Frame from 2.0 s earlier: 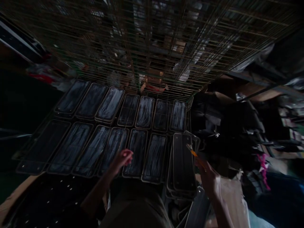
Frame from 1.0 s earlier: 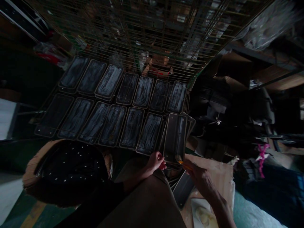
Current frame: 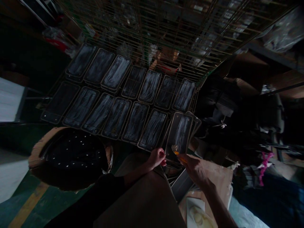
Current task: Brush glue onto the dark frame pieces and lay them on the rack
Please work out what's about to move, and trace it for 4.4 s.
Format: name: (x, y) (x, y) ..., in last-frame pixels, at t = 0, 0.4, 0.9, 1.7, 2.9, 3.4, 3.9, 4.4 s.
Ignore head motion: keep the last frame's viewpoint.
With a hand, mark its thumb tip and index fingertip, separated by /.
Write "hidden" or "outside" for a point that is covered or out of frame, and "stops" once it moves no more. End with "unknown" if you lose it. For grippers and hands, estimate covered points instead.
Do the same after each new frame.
yellow-handled glue brush: (179, 155) (178, 137) (182, 122) (196, 122) hidden (182, 155) (182, 164) (190, 167)
right hand: (181, 159)/(178, 155) (183, 135)/(180, 135) (184, 127)/(180, 124) (200, 127)/(198, 124) unknown

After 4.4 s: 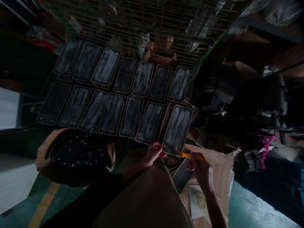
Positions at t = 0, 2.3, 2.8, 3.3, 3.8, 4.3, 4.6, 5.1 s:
yellow-handled glue brush: (187, 155) hidden hidden (207, 182) (213, 223) (209, 220) (207, 218) (210, 222)
dark rectangular frame piece: (177, 130) (133, 72) (128, 73) (124, 75) stops
dark rectangular frame piece: hidden (168, 104) (168, 104) (168, 104) (193, 140) (194, 143) stops
left hand: (165, 147)/(162, 147) (107, 66)/(109, 68) unknown

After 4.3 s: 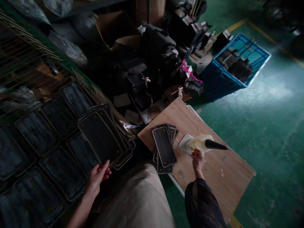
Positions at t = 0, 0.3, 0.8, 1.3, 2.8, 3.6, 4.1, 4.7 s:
yellow-handled glue brush: (195, 155) (195, 156) (198, 155) (198, 161) (68, 126) (69, 123) (90, 166) (74, 141)
dark rectangular frame piece: (100, 137) (100, 139) (99, 139) (98, 140) (62, 154) stops
left hand: (111, 161)/(107, 166) (111, 162)/(106, 167) (109, 163)/(104, 167) (108, 163)/(103, 167) (90, 166)/(91, 170) (90, 167)/(91, 169) (89, 168)/(90, 170) (87, 169)/(90, 169)

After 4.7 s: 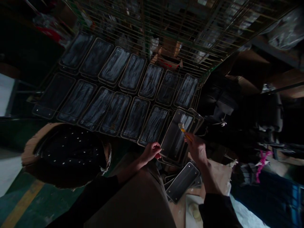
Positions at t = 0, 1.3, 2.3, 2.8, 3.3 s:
yellow-handled glue brush: (185, 132) (176, 134) (185, 158) (189, 148) (187, 133)
right hand: (186, 139)/(184, 134) (180, 139)/(176, 136) (194, 162)/(191, 158) (193, 151)/(191, 148) (194, 136)/(191, 134)

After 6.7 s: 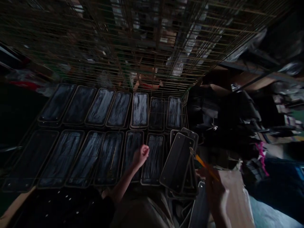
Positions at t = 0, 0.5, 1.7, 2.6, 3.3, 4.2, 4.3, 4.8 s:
yellow-handled glue brush: hidden (197, 154) (197, 150) (188, 171) (187, 149) (190, 143) (187, 144) (194, 146)
left hand: (148, 149)/(147, 148) (168, 177)/(164, 180) (169, 178)/(165, 181) (167, 180)/(166, 180) (166, 179)/(166, 180) (167, 179)/(167, 180) (167, 179)/(167, 181) (170, 178)/(166, 180)

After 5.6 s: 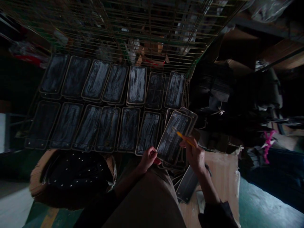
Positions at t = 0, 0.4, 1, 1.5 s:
yellow-handled glue brush: (181, 136) (169, 150) (188, 138) (180, 166)
right hand: (186, 143)/(182, 138) (172, 157)/(168, 152) (193, 148)/(191, 143) (185, 174)/(183, 168)

